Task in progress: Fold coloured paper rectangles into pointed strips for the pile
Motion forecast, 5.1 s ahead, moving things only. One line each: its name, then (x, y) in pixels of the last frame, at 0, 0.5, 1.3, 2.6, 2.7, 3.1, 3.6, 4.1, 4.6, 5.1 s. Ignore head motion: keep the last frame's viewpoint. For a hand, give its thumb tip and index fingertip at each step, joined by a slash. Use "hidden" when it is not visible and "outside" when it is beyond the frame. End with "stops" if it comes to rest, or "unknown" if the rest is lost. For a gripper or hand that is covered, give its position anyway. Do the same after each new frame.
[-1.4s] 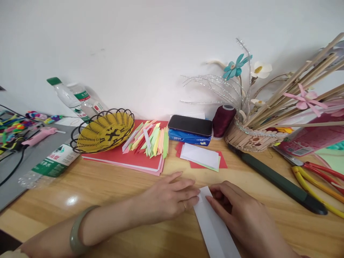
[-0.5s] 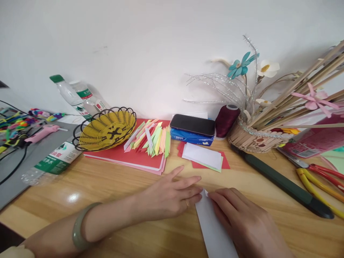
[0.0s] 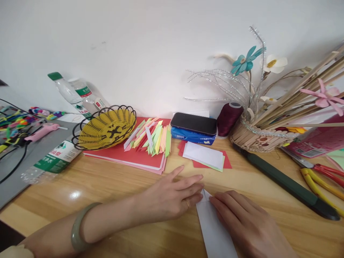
white folding paper: (215, 228) (215, 230) (214, 228) (205, 221) (206, 219) (209, 200) (206, 198) (204, 196) (205, 196) (206, 194)
left hand: (192, 202)/(202, 196) (193, 205)/(202, 198) (195, 201)/(204, 198) (196, 195)/(203, 195) (198, 191)/(205, 191) (198, 214)/(195, 214) (191, 218)/(196, 210) (193, 219)/(196, 213) (196, 221)/(196, 216) (194, 221)/(195, 217)
right hand: (227, 213)/(210, 206) (226, 212)/(209, 206) (220, 203)/(205, 196) unknown

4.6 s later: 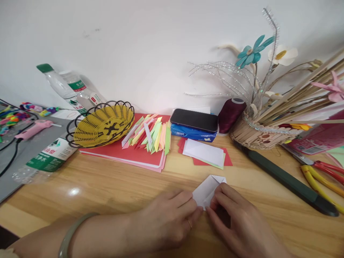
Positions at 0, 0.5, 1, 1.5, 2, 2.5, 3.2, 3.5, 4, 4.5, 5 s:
white folding paper: (206, 193) (207, 192) (207, 194) (207, 194) (208, 194) (211, 219) (212, 224) stops
left hand: (196, 218)/(196, 214) (195, 219)/(196, 215) (193, 220)/(197, 216) (196, 218)/(201, 210) (195, 217)/(199, 210) (194, 216)/(196, 208) (190, 205)/(200, 197) (192, 206)/(200, 195) (193, 209)/(195, 203) (193, 205)/(203, 198) (192, 206)/(203, 197)
right hand: (212, 203)/(213, 212) (233, 226)/(206, 209) (234, 225)/(207, 207) (231, 227)/(205, 205) (246, 231)/(217, 211) (215, 239)/(200, 235) (216, 201)/(209, 199) (219, 212)/(206, 204) (222, 217)/(203, 204) (222, 216)/(204, 208) (223, 214)/(202, 203)

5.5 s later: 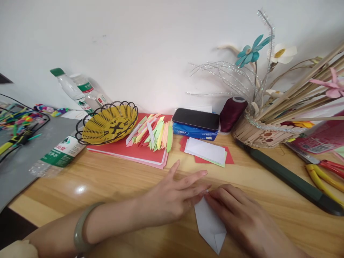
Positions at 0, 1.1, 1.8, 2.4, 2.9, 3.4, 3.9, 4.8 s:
white folding paper: (210, 220) (210, 220) (199, 198) (198, 185) stops
left hand: (194, 201)/(204, 195) (195, 200)/(202, 197) (198, 224)/(194, 216) (188, 187)/(187, 194) (186, 191)/(189, 189) (185, 183)/(189, 186) (189, 183)/(189, 189) (186, 185)/(189, 191)
right hand: (220, 210)/(202, 199) (233, 218)/(213, 203) (234, 219)/(213, 204) (218, 200)/(210, 199) (216, 192)/(216, 199) (215, 186)/(216, 195) (214, 186)/(215, 194) (219, 192)/(211, 194)

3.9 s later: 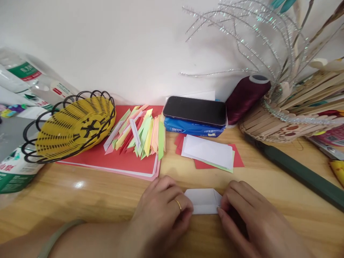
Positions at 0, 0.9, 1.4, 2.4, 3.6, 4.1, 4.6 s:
white folding paper: (202, 201) (201, 202) (203, 204) (208, 218) (205, 212) (205, 210) (204, 208)
left hand: (189, 201)/(190, 211) (185, 204)/(190, 211) (183, 218)/(194, 211) (179, 227)/(184, 217) (197, 228)/(193, 219) (190, 217)/(193, 223) (191, 215)/(194, 221)
right hand: (222, 204)/(224, 216) (229, 212)/(218, 214) (259, 257)/(221, 220) outside/(223, 242) (230, 225)/(215, 208) (231, 221)/(221, 213) (225, 205)/(222, 210)

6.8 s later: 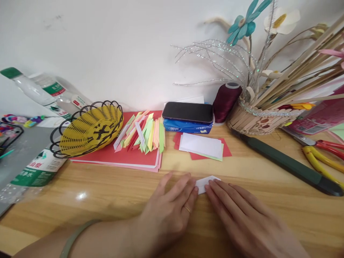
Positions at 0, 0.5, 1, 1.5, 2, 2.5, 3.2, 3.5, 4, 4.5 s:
white folding paper: (202, 186) (202, 186) (202, 187) (196, 187) (196, 189) (196, 190) (200, 185) (201, 183) (202, 182) (204, 182)
left hand: (192, 202)/(199, 190) (193, 216)/(198, 192) (191, 215)/(197, 194) (177, 212)/(194, 198) (163, 206)/(177, 197) (179, 209)/(188, 200) (193, 189)/(193, 192) (190, 180)/(188, 186) (189, 178)/(202, 178) (192, 189)/(200, 180)
right hand: (236, 220)/(207, 196) (217, 226)/(200, 195) (230, 226)/(217, 190) (211, 234)/(198, 191) (212, 235)/(198, 193) (210, 239)/(197, 191) (214, 184)/(210, 188) (212, 176)/(210, 182) (216, 170)/(212, 179) (235, 195)/(207, 183)

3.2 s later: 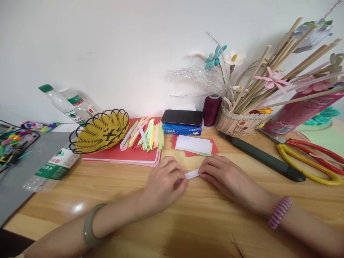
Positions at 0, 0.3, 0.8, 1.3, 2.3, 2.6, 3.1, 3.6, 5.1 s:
white folding paper: (191, 174) (192, 173) (193, 171) (194, 171) (201, 177) (207, 187) (206, 199) (203, 190) (198, 177)
left hand: (186, 176)/(186, 180) (184, 171)/(182, 176) (183, 171)/(194, 170) (185, 179)/(192, 172) (193, 173)/(194, 171) (204, 172)/(203, 181) (202, 168)/(198, 171) (194, 189)/(196, 187) (195, 181)/(188, 196)
right hand: (202, 173)/(200, 177) (201, 166)/(200, 173) (204, 163)/(202, 170) (218, 180)/(197, 173) (195, 176)/(193, 188) (197, 181)/(197, 197) (193, 190)/(199, 208) (199, 189)/(209, 206) (204, 170)/(205, 182)

